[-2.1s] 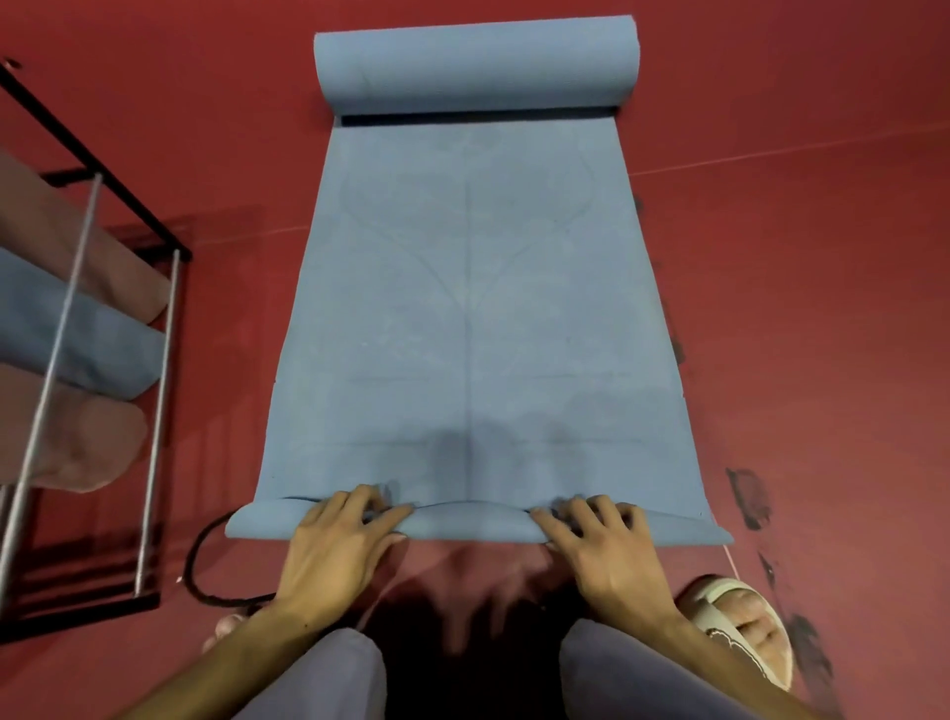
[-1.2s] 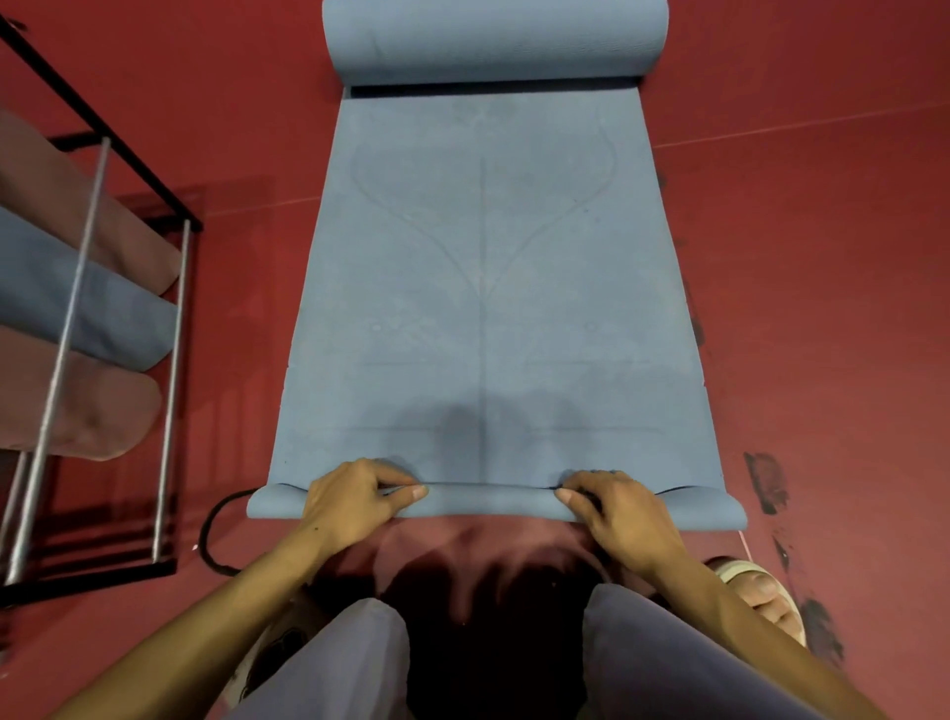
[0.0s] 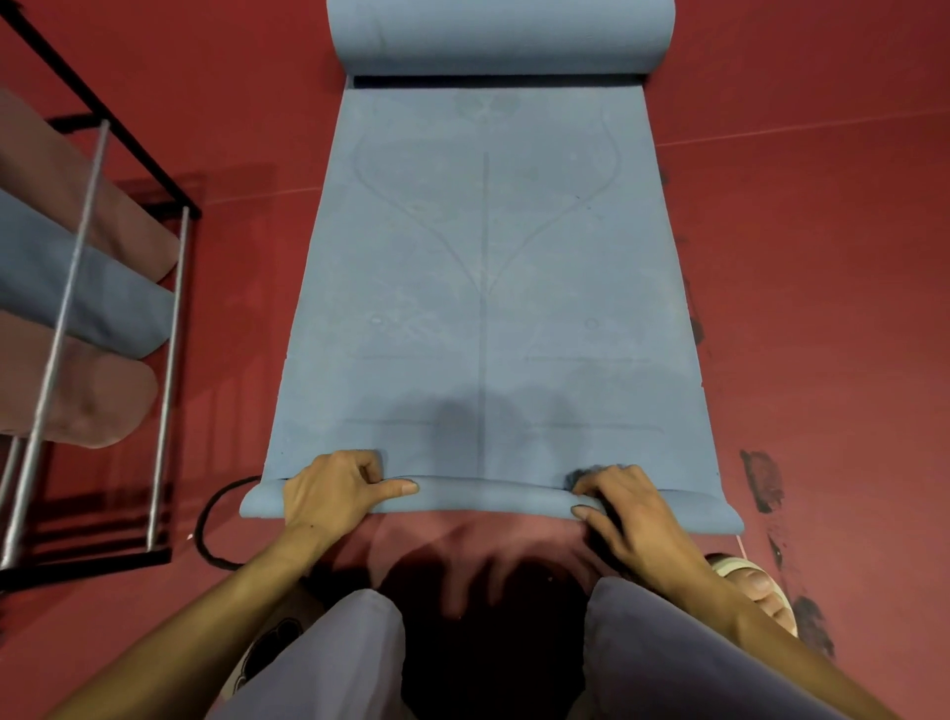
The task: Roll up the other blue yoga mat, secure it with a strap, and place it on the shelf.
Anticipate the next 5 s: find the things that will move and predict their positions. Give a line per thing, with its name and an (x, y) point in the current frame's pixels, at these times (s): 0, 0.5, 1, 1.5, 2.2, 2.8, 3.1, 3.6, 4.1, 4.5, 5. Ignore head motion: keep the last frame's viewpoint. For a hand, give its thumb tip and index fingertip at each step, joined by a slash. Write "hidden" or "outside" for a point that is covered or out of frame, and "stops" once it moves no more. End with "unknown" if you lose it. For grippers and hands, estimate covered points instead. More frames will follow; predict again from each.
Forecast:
left hand: (417, 478)/(365, 491) (416, 474)/(364, 472) (398, 470)/(369, 484) (389, 482)/(376, 462) (397, 456)/(372, 436) (383, 446)/(374, 435) (387, 462)/(377, 427) (392, 451)/(390, 431) (400, 449)/(392, 420) (380, 447)/(397, 441) (408, 457)/(398, 423)
right hand: (577, 506)/(578, 495) (575, 483)/(572, 478) (586, 483)/(594, 479) (593, 487)/(598, 467) (591, 461)/(594, 441) (599, 447)/(611, 442) (585, 469)/(612, 451) (612, 452)/(615, 442) (608, 446)/(620, 431) (612, 438)/(623, 438) (594, 471)/(621, 450)

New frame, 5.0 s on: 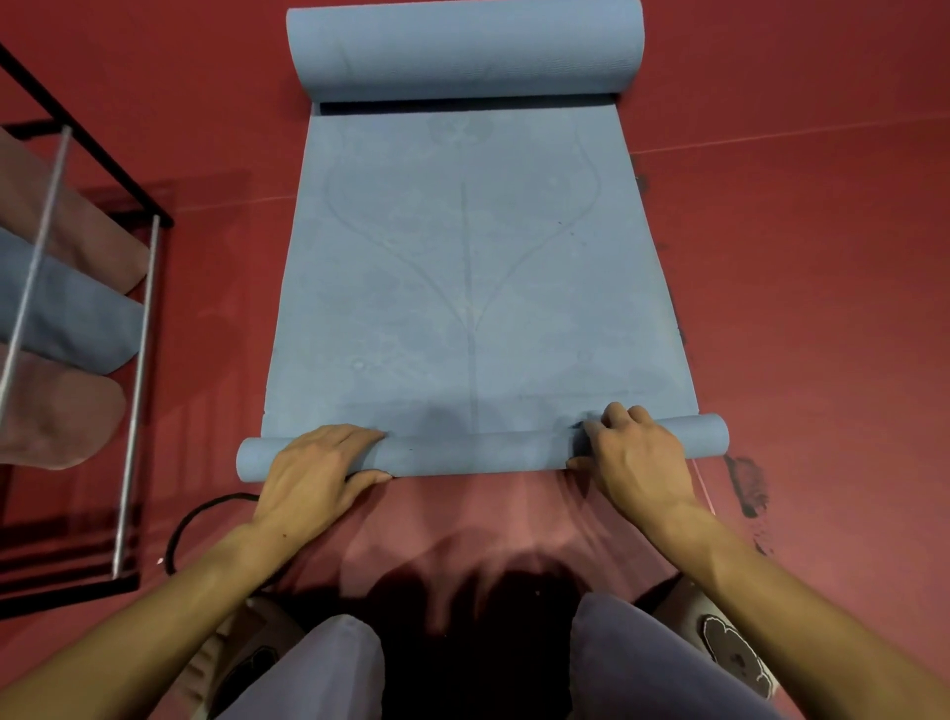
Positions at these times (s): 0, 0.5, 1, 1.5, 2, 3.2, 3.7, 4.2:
left hand: (389, 471)/(379, 436) (396, 460)/(395, 440) (394, 453)/(400, 434) (402, 464)/(403, 436) (408, 464)/(400, 425) (397, 428)/(378, 416) (386, 448)/(379, 400) (389, 425)/(369, 404)
right hand: (579, 480)/(606, 459) (581, 438)/(594, 428) (579, 433)/(587, 416) (552, 447)/(581, 426) (553, 452)/(579, 414) (558, 431)/(580, 406) (560, 423)/(580, 402) (560, 412)/(577, 391)

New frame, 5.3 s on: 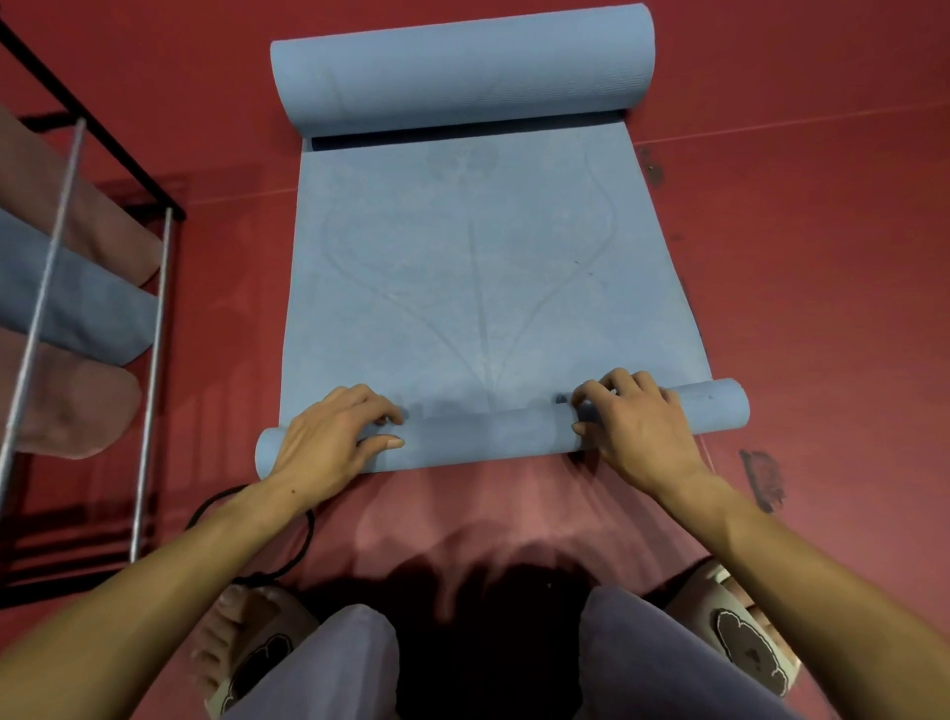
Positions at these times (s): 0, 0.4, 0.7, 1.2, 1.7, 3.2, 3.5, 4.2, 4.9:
light blue yoga mat: (478, 252) (479, 251) (478, 247) (479, 244) (478, 242) (478, 233) (477, 252) (477, 265) (478, 255)
left hand: (404, 436)/(400, 421) (424, 467)/(406, 428) (415, 454)/(399, 416) (414, 427)/(399, 399) (410, 413)/(401, 388) (390, 411)/(385, 372) (390, 425)/(394, 390) (391, 425)/(396, 388) (417, 423)/(387, 404)
right hand: (578, 427)/(580, 403) (546, 422)/(573, 403) (542, 429)/(576, 397) (552, 409)/(595, 388) (570, 406)/(590, 391) (575, 389)/(594, 363) (576, 400)/(592, 378) (574, 394)/(591, 373) (548, 386)/(582, 377)

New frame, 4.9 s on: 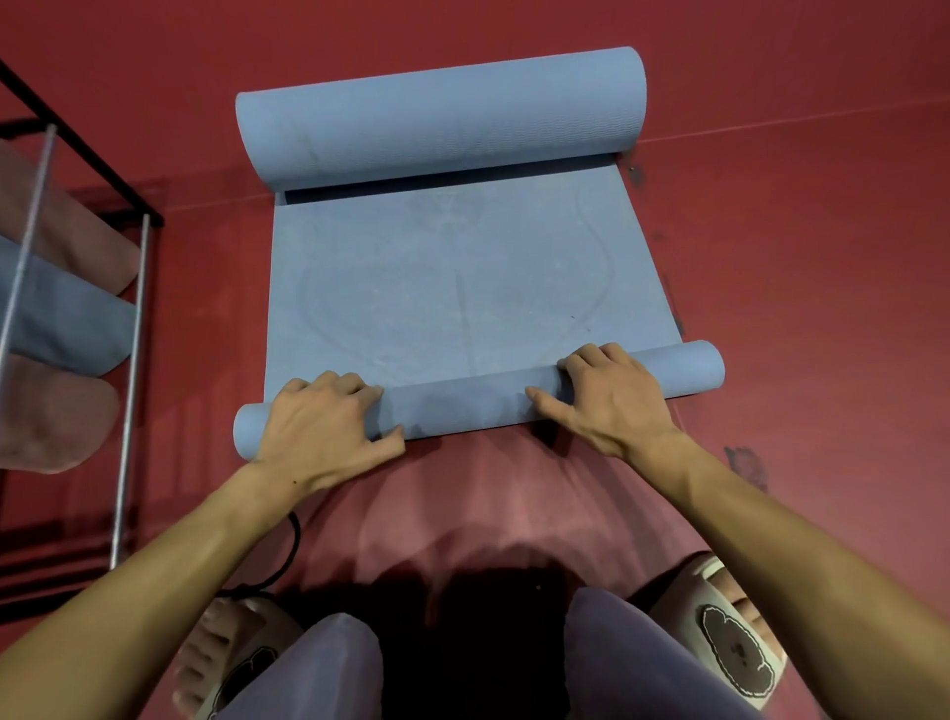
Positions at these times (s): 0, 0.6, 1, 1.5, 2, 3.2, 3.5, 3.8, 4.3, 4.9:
light blue yoga mat: (460, 258) (460, 256) (459, 250) (459, 283) (459, 287) (459, 271) (459, 272) (459, 289) (464, 320) (461, 301)
left hand: (402, 428)/(372, 409) (388, 442)/(368, 387) (389, 420)/(370, 380) (388, 445)/(384, 410) (386, 429)/(370, 403) (376, 444)/(376, 376) (378, 430)/(377, 375) (374, 441)/(379, 387) (369, 462)/(389, 413) (359, 405)/(378, 391)
right hand: (533, 387)/(567, 378) (532, 401)/(571, 345) (546, 401)/(573, 364) (551, 419)/(570, 386) (550, 411)/(571, 369) (551, 409)/(576, 358) (548, 401)/(572, 352) (549, 411)/(566, 368) (557, 437)/(567, 387) (546, 380)/(552, 364)

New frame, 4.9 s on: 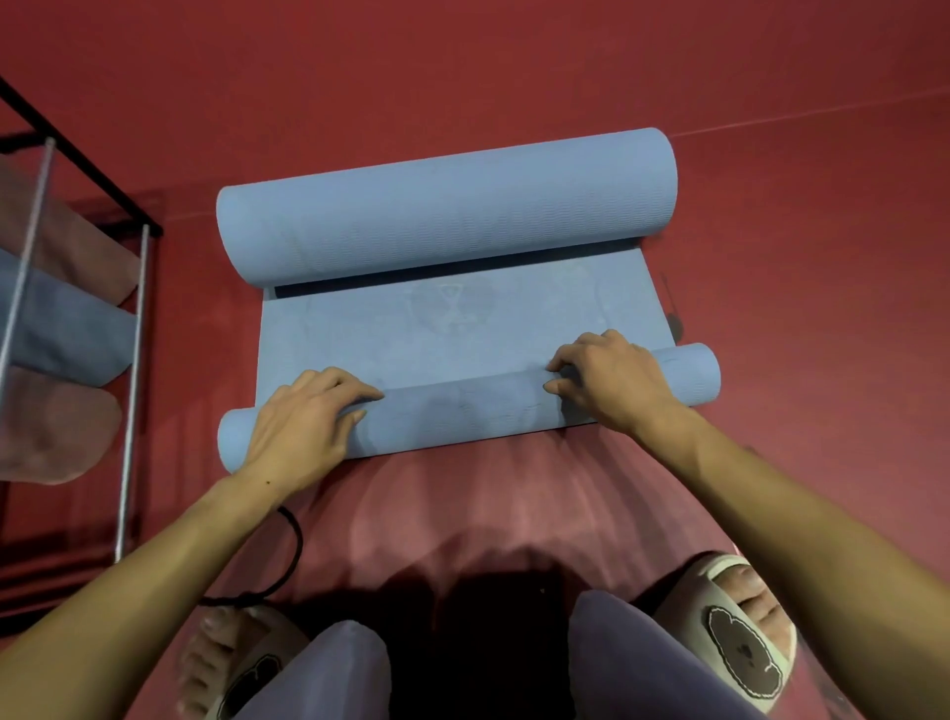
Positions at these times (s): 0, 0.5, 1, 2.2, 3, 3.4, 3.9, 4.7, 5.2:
light blue yoga mat: (459, 304) (457, 299) (456, 296) (456, 285) (465, 341) (464, 328) (462, 323) (461, 315) (469, 335)
left hand: (358, 411)/(377, 396) (394, 447)/(372, 387) (389, 440)/(372, 373) (365, 424)/(353, 359) (373, 477)/(380, 415) (369, 455)/(361, 397) (362, 414)/(363, 377) (379, 438)/(356, 375) (361, 473)/(354, 401)
right hand: (545, 382)/(551, 366) (554, 375)/(565, 369) (537, 398)/(565, 361) (539, 398)/(563, 344) (556, 424)/(576, 389) (551, 408)/(552, 363) (545, 369)/(545, 352) (523, 397)/(555, 347) (555, 444)/(560, 372)

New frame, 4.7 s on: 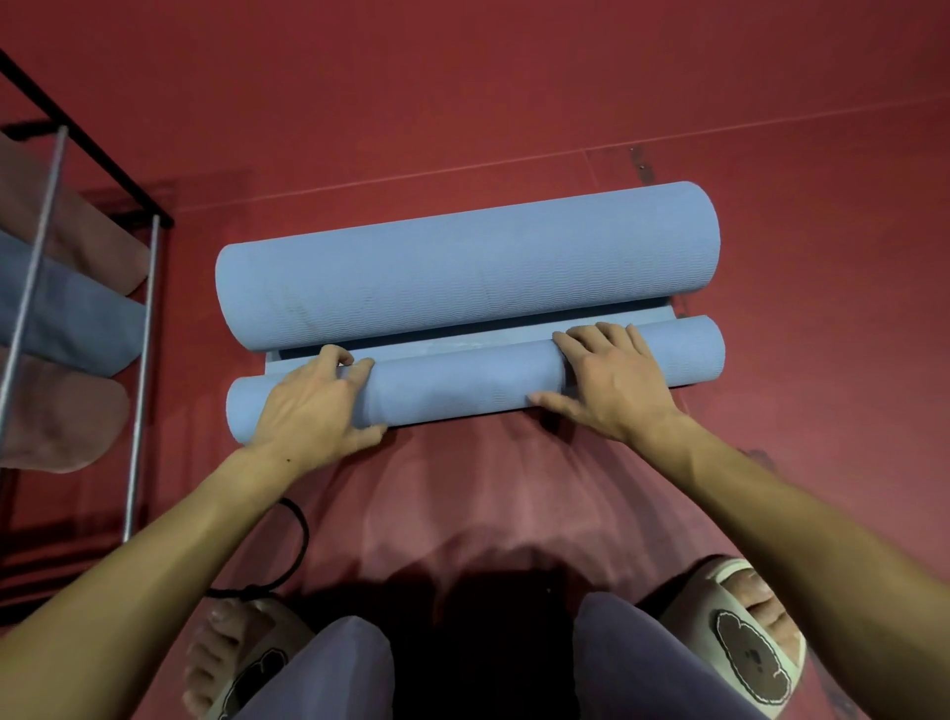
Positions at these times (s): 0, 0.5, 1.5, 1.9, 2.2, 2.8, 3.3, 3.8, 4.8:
light blue yoga mat: (472, 312) (479, 333) (467, 249) (465, 264) (466, 266) (466, 282) (463, 269) (462, 260) (461, 248)
left hand: (387, 434)/(365, 370) (369, 468)/(362, 396) (372, 453)/(383, 385) (378, 455)/(377, 386) (374, 456)/(376, 393) (387, 473)/(388, 409) (383, 430)/(387, 381) (366, 394)/(392, 372) (387, 425)/(375, 347)
right hand: (533, 396)/(565, 346) (564, 444)/(570, 371) (565, 435)/(569, 368) (564, 427)/(565, 368) (565, 432)/(567, 373) (574, 448)/(561, 384) (566, 402)/(566, 363) (571, 360)/(569, 353) (543, 410)/(564, 328)

